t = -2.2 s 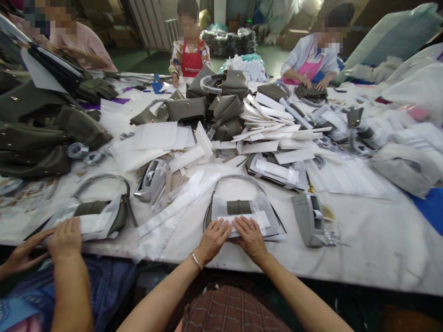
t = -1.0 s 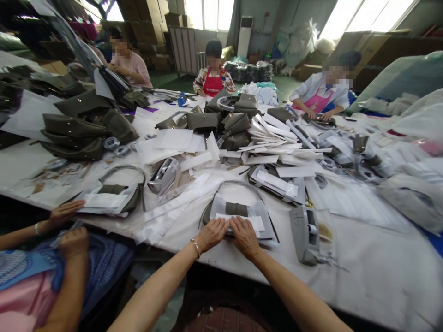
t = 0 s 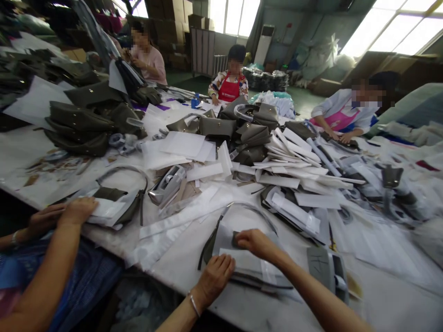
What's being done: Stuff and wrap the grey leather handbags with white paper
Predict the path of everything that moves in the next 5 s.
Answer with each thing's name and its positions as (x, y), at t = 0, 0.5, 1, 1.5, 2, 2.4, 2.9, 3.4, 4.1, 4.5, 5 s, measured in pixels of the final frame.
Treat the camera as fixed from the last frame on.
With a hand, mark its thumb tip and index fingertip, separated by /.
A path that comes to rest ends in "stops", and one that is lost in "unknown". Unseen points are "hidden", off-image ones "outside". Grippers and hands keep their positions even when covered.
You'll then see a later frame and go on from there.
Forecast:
thin white paper piece: hidden hidden (249, 210) (262, 252) (247, 263) (250, 263) hidden hidden hidden hidden hidden
right hand: (241, 244)/(239, 246) (232, 193)/(235, 187) (240, 199)/(246, 207) (266, 241)/(263, 251) (259, 248)/(260, 262) (260, 279)/(264, 282) (218, 223)/(221, 226) (211, 205)/(213, 205) (215, 192)/(216, 192) (211, 199)/(212, 196) (215, 194)/(216, 194)

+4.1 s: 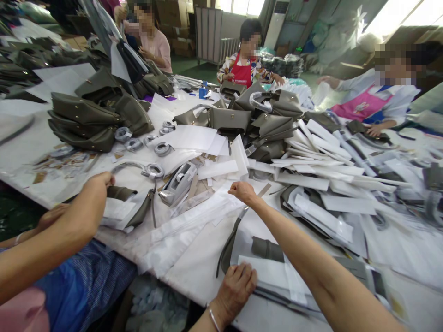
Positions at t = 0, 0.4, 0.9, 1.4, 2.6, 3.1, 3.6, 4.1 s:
long translucent white paper strip: (201, 216) (195, 215) (200, 214) (247, 294) (248, 262) (243, 278) (250, 289) (253, 272)
right hand: (230, 192)/(231, 192) (225, 199)/(225, 195) (230, 195)/(231, 194) outside (253, 224)/(250, 228) (249, 291)/(239, 272) (252, 256)/(249, 239) (254, 240)/(254, 226)

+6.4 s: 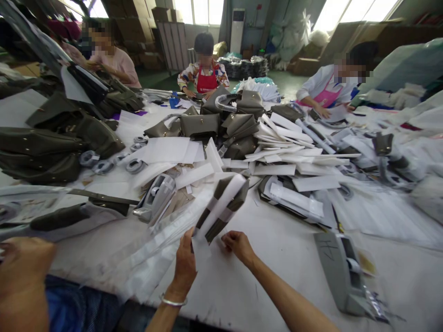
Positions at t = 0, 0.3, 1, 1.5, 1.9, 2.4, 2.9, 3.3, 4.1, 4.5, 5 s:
grey leather handbag with white wrapping: (221, 208) (247, 229) (253, 240) stops
long translucent white paper strip: (204, 240) (234, 264) (233, 274) (233, 276) (234, 275) (232, 274) (232, 277) (232, 278) (234, 279) (233, 281) (229, 280)
left hand: (198, 240)/(199, 228) (226, 249)/(229, 240) (223, 255)/(236, 245) (224, 256)/(236, 245) (228, 258)/(236, 246) (226, 257)/(235, 245) (226, 263)/(236, 250) (224, 260)/(235, 256) (226, 259)/(233, 259) (230, 260)/(235, 252) (215, 252)/(223, 248)
right hand: (221, 237)/(224, 243) (229, 248)/(229, 252) (229, 277)/(233, 288) (227, 287)/(232, 302) (227, 295)/(232, 310) (235, 250)/(235, 253) (236, 260)/(234, 254) (234, 264)/(236, 255) (234, 260)/(237, 257) (233, 255)/(236, 253) (233, 318)/(228, 292)

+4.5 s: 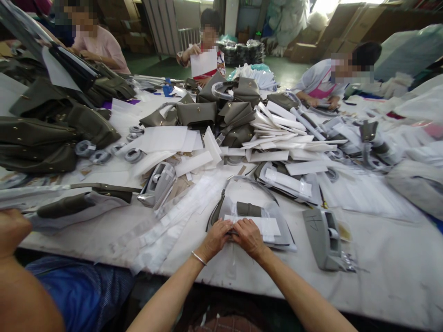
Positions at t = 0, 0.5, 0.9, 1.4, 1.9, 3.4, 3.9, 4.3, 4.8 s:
long translucent white paper strip: (232, 252) (228, 252) (227, 247) (225, 250) (230, 224) (228, 217) stops
left hand: (229, 235)/(234, 228) (216, 228)/(222, 224) (157, 202)/(165, 199) (231, 233)/(235, 234) (233, 236)/(234, 228) (229, 227)/(232, 226) (233, 231)/(236, 226) (232, 239)/(238, 228) (228, 236)/(237, 227)
right hand: (232, 231)/(234, 229) (233, 280)/(228, 260) (232, 258)/(232, 261) (229, 251)/(229, 256) (234, 227)/(234, 224) (230, 216)/(234, 220) (230, 217)/(234, 219) (237, 211)/(236, 209) (354, 250)/(352, 250)

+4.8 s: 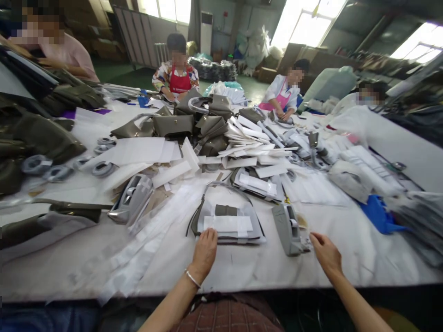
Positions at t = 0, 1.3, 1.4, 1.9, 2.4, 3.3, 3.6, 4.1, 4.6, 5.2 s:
grey leather handbag with white wrapping: (226, 219) (226, 219) (226, 219) (226, 219) (226, 219) (226, 219) (226, 219) (226, 219) (224, 228) (224, 229)
left hand: (209, 241)/(217, 231) (212, 243)/(218, 232) (212, 243)/(219, 232) (212, 242)/(218, 232) (212, 242)/(219, 231) (212, 238)/(212, 235) (211, 233)/(210, 229) (210, 231)/(210, 229) (208, 224)/(207, 227) (209, 233)/(209, 218)

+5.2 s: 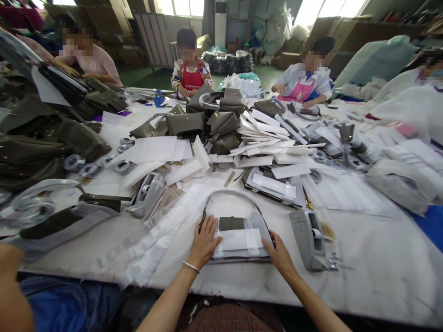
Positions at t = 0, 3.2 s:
grey leather handbag with white wrapping: (234, 233) (227, 243)
left hand: (218, 236)/(218, 220) (160, 172)/(165, 176)
right hand: (266, 239)/(269, 231) (222, 246)/(219, 235)

